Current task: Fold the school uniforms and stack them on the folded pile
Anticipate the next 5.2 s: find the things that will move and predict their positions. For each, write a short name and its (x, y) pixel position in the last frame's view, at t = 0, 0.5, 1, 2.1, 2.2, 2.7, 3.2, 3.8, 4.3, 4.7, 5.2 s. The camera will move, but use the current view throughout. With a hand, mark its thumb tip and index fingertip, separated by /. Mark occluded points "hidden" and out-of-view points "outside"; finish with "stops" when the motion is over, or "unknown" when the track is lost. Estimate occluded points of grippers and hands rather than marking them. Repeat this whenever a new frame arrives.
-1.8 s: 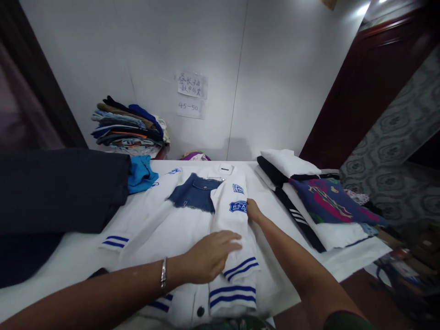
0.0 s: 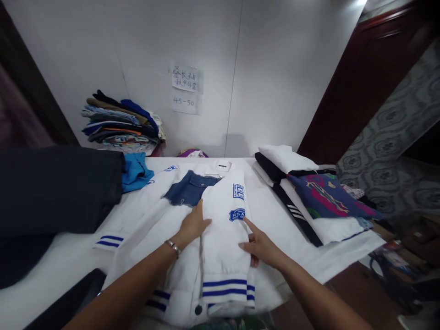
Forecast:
white school jacket with blue stripes: (199, 227) (194, 227) (194, 231) (197, 234) (197, 234) (197, 233) (200, 231) (185, 238) (186, 240) (186, 238) (192, 234)
left hand: (210, 219)/(204, 201) (221, 238)/(220, 221) (221, 238)/(220, 221) (171, 205)/(170, 200) (153, 210)/(151, 207) (143, 222)/(139, 221) unknown
right hand: (240, 246)/(243, 219) (223, 279)/(218, 251) (224, 298)/(213, 264) (223, 204)/(228, 195) (223, 204)/(228, 195) unknown

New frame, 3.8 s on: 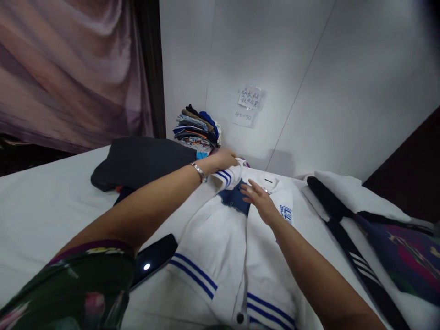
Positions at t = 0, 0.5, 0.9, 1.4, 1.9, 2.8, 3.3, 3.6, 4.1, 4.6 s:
white school jacket with blue stripes: (239, 237) (238, 239) (238, 237) (245, 236) (262, 239) (260, 241) (258, 241) (254, 241) stops
left hand: (239, 164)/(239, 165) (213, 197)/(210, 202) (205, 216)/(202, 216) (209, 225)/(209, 215) (248, 259)/(253, 248) (250, 204)/(252, 207) (240, 218)/(238, 215) (238, 221)/(236, 213) (235, 225)/(234, 217) (234, 228)/(233, 215)
right hand: (248, 189)/(247, 180) (249, 163)/(248, 162) (248, 136)/(248, 133) (280, 139)/(280, 136) unknown

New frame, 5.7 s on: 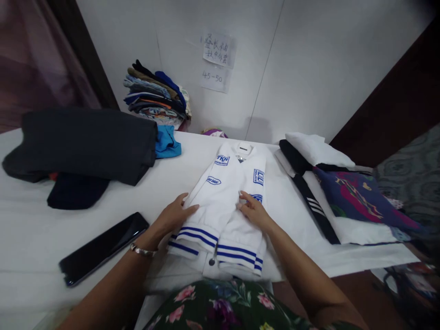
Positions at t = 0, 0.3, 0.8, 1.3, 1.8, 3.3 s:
left hand: (197, 204)/(187, 194) (196, 217)/(185, 201) (193, 219)/(188, 205) (193, 237)/(197, 219) (196, 220)/(195, 207) (195, 221)/(190, 212)

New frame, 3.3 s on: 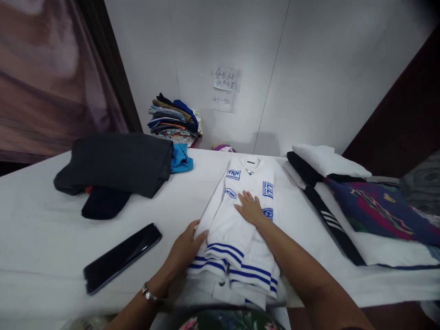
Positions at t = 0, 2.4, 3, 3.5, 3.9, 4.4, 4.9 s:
white school jacket with blue stripes: (239, 220) (224, 220) (222, 224) (224, 223) (224, 223) (227, 221) (242, 218)
left hand: (205, 232)/(201, 223) (186, 190)/(193, 183) (194, 194)/(193, 188) (197, 183)/(188, 190) (198, 188)/(193, 191) (207, 209)/(206, 198) (194, 195)/(191, 186)
right hand: (235, 205)/(238, 195) (296, 197)/(297, 189) (271, 183)/(269, 181) (276, 183)/(275, 185) (272, 186)/(270, 180) (251, 200)/(252, 191) (229, 211)/(229, 199)

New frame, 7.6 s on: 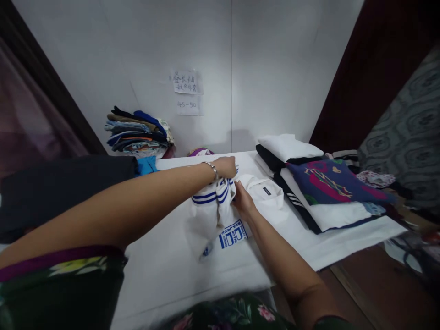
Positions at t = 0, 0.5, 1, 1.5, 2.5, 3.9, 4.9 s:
white school jacket with blue stripes: (230, 213) (235, 217) (233, 213) (233, 214) (243, 209) (239, 212) (240, 214)
left hand: (233, 175)/(233, 164) (262, 175)/(255, 178) (233, 210)/(232, 199) (242, 199)/(243, 193) (241, 209)/(238, 197) (232, 190)/(229, 184) (219, 182)/(217, 179)

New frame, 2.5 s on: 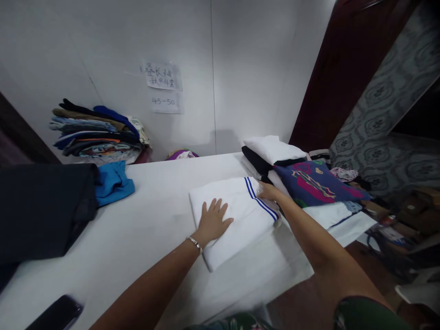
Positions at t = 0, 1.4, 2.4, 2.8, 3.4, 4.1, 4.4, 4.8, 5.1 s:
white school jacket with blue stripes: (232, 218) (229, 221) (229, 222) (230, 217) (231, 213) (227, 217) (227, 214) (227, 212) (211, 231)
left hand: (231, 218)/(227, 205) (219, 198)/(215, 191) (204, 190)/(202, 186) (218, 206)/(216, 199) (226, 254)/(233, 236) (207, 226)/(201, 214) (206, 224)/(210, 221) (210, 228)/(210, 220) (188, 249)/(190, 239)
right hand: (255, 194)/(254, 183) (233, 183)/(231, 175) (230, 182)/(232, 178) (259, 191)/(256, 188) (280, 221)/(270, 215) (268, 243)/(269, 242) (263, 230)/(257, 232) (254, 225)/(251, 224) (235, 258)/(231, 270)

